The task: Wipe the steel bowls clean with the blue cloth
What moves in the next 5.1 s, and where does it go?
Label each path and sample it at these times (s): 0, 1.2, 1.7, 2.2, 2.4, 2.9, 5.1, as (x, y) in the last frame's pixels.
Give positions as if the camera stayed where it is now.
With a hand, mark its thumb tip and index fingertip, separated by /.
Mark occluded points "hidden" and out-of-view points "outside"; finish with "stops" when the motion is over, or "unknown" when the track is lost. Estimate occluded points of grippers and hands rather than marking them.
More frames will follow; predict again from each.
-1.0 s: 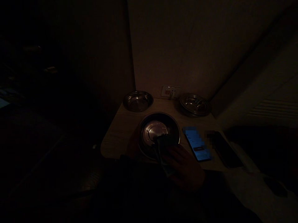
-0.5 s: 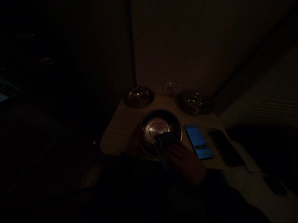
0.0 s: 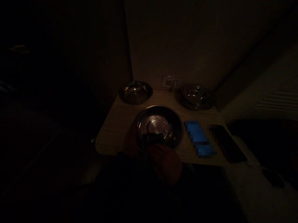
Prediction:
dark blue cloth: (150, 142) (146, 138) (156, 143) (149, 141) (160, 141) (147, 141) (157, 141)
right hand: (148, 158)/(143, 147) (141, 152)/(139, 140) (157, 158)/(150, 150) (150, 154)/(144, 145) (162, 156)/(154, 149) (146, 155)/(141, 144) (152, 156)/(150, 147)

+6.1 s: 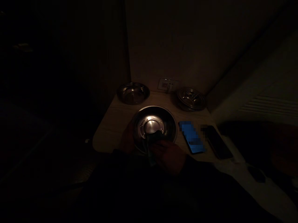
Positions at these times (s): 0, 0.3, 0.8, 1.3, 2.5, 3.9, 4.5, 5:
dark blue cloth: (152, 141) (146, 140) (152, 141) (151, 140) (147, 132) (144, 130) (145, 140) (156, 139)
right hand: (154, 156)/(147, 148) (143, 153)/(139, 143) (150, 156)/(146, 146) (149, 153)/(146, 144) (149, 140)/(143, 134) (140, 144)/(136, 136) (144, 156)/(141, 142) (156, 154)/(149, 148)

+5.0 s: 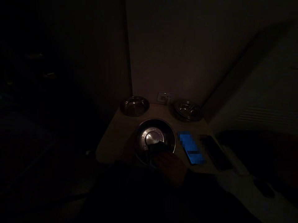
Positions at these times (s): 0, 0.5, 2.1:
dark blue cloth: (156, 150) (146, 150) (144, 151)
right hand: (155, 165)/(149, 159) (144, 167)/(141, 154) (142, 165)/(137, 157)

